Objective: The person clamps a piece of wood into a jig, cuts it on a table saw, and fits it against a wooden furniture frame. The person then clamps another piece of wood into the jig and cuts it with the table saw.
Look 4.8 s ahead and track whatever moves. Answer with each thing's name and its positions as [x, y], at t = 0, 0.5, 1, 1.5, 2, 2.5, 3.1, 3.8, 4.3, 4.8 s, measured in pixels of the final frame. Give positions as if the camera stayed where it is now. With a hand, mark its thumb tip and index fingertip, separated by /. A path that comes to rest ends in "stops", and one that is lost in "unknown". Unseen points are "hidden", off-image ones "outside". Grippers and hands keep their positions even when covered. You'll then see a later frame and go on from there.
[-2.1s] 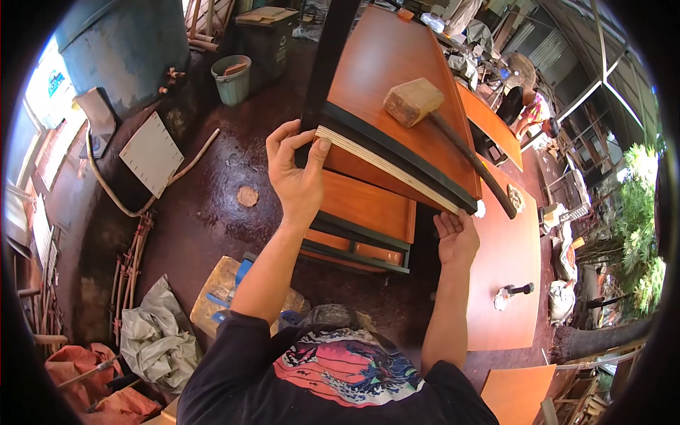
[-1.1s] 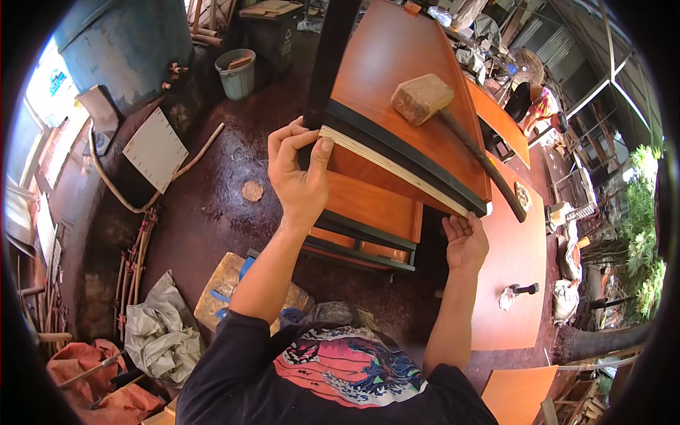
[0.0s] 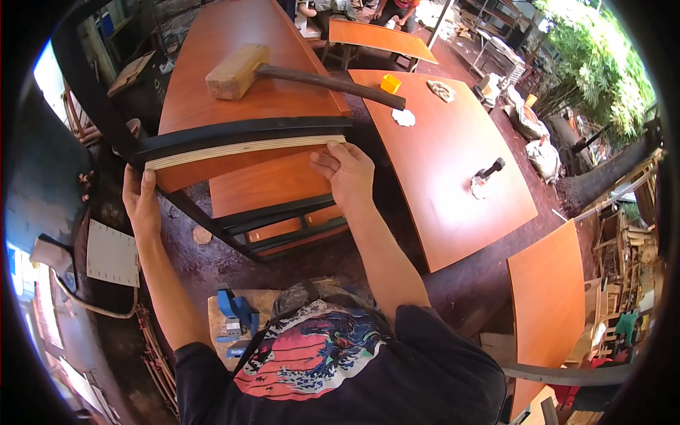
tapered orange plywood piece: [228, 159] [246, 158] [225, 159] [217, 163] [213, 159] [222, 147] [228, 140] [228, 147] [219, 149] [218, 156]
left hand: [148, 167]/[144, 151] [152, 166]/[143, 151] [178, 188]/[151, 177] [182, 187]/[153, 176] [181, 191]/[142, 166] [175, 198]/[143, 184] [173, 197]/[149, 179] [175, 191]/[150, 175] [174, 189]/[150, 175] [171, 187]/[152, 174]
right hand: [333, 142]/[332, 144] [335, 136]/[338, 144] [332, 137]/[332, 141] [331, 138]/[330, 138] [333, 137]/[327, 135] stops

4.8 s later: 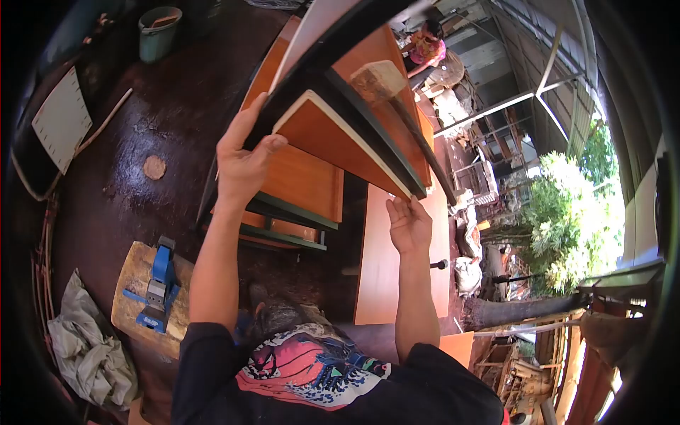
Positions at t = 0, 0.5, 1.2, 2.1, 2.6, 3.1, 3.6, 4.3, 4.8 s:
tapered orange plywood piece: [335, 143] [343, 148] [342, 160] [369, 169] [347, 181] [370, 297] [445, 344] [466, 357] [472, 358]
left hand: [283, 133]/[264, 96] [275, 134]/[262, 96] [269, 129]/[246, 99] [302, 127]/[280, 107] [261, 161]/[241, 130] [303, 250]/[293, 245] [431, 312]/[426, 314] [467, 337]/[465, 336] [484, 346]/[480, 345]
right hand: [414, 198]/[410, 192] [413, 203]/[407, 197] [411, 199]/[407, 197] [414, 202]/[405, 200] [398, 209]/[392, 208] [426, 316]/[418, 313] [467, 360]/[462, 357] [469, 377]/[465, 376] [464, 382]/[463, 381]

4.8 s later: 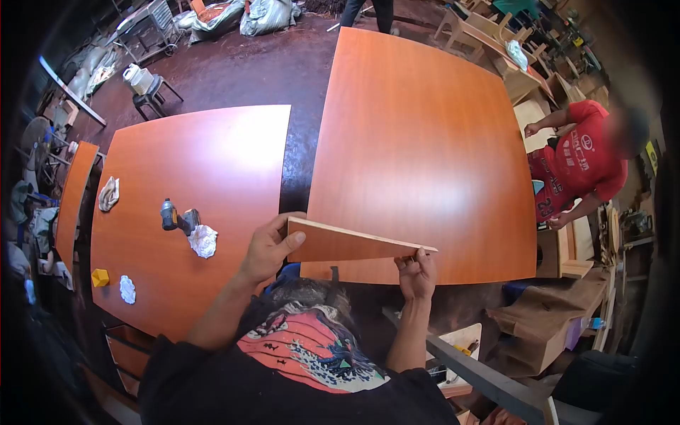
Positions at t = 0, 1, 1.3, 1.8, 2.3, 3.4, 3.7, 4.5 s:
tapered orange plywood piece: [348, 243] [381, 203] [381, 203] [372, 125] [354, 37] outside outside outside
left hand: [302, 234]/[305, 216] [390, 159]/[389, 163] [386, 161]/[384, 167] [367, 91]/[368, 100] [334, 18]/[338, 24] outside outside outside
right hand: [423, 250]/[419, 242] [405, 257]/[403, 253] [403, 254]/[400, 248] [397, 161]/[397, 159] [380, 54]/[381, 54] outside outside outside

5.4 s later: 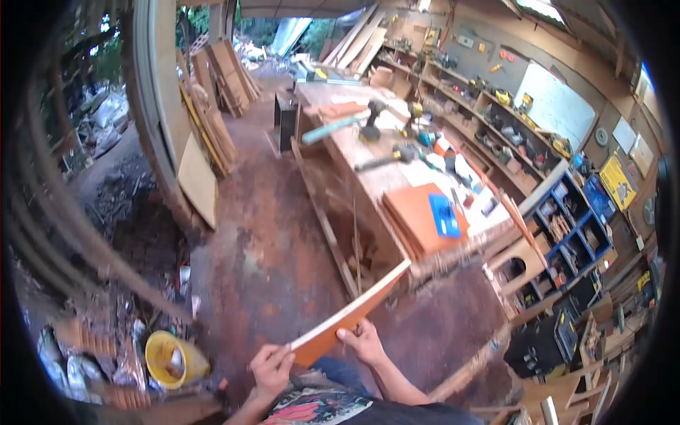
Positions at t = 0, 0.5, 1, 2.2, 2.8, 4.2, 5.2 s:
tapered orange plywood piece: [338, 324] [250, 139] [275, 81] [277, 54] [280, 52] [333, 62] [340, 66]
left hand: [291, 357]/[287, 349] [223, 164]/[216, 164] [252, 87]/[252, 87] [265, 55]/[266, 56] [267, 53]/[268, 55] [327, 60]/[330, 63] [336, 65]/[336, 67]
right hand: [338, 333]/[338, 322] [249, 136]/[248, 136] [274, 79]/[276, 81] [275, 53]/[277, 54] [279, 48]/[280, 50] [319, 58]/[320, 59] [334, 60]/[335, 60]

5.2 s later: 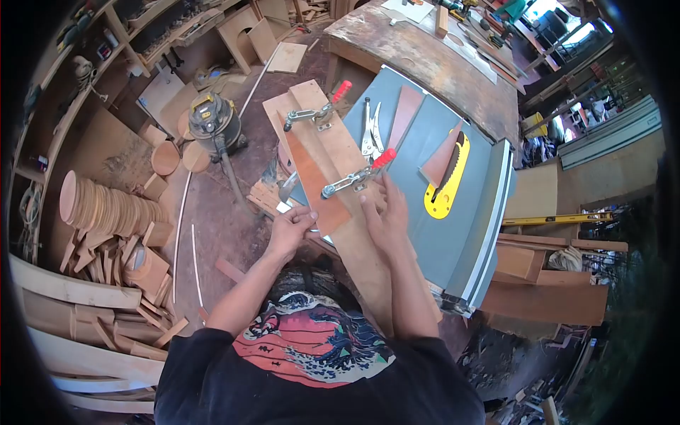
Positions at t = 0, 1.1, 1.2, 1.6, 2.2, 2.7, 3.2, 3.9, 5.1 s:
left hand: [315, 213]/[315, 212] [317, 205]/[316, 209] [316, 204]/[315, 208] [309, 155]/[279, 141] [304, 149]/[280, 134] stops
right hand: [366, 198]/[383, 176] [360, 164]/[362, 158] [363, 160]/[363, 156] [367, 148]/[367, 146] [368, 147]/[369, 142] [369, 149]/[370, 144] [366, 151]/[366, 148] stops

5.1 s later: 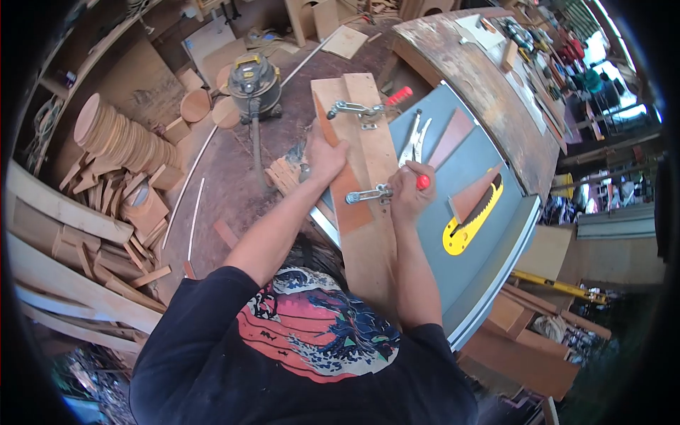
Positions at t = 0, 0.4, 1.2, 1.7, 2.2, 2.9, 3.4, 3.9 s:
left hand: [344, 142]/[322, 119] [343, 141]/[316, 119] [344, 143]/[322, 118] [344, 142]/[321, 122] [345, 142]/[327, 122] [345, 142]/[328, 121] [344, 143]/[312, 119] [341, 141]/[310, 111]
right hand: [405, 169]/[407, 166] [407, 168]/[406, 166] [402, 172]/[402, 169] [401, 169]/[402, 168] [401, 168]/[402, 167] [402, 169]/[403, 166] [393, 176]/[394, 172] [380, 97]/[398, 94]

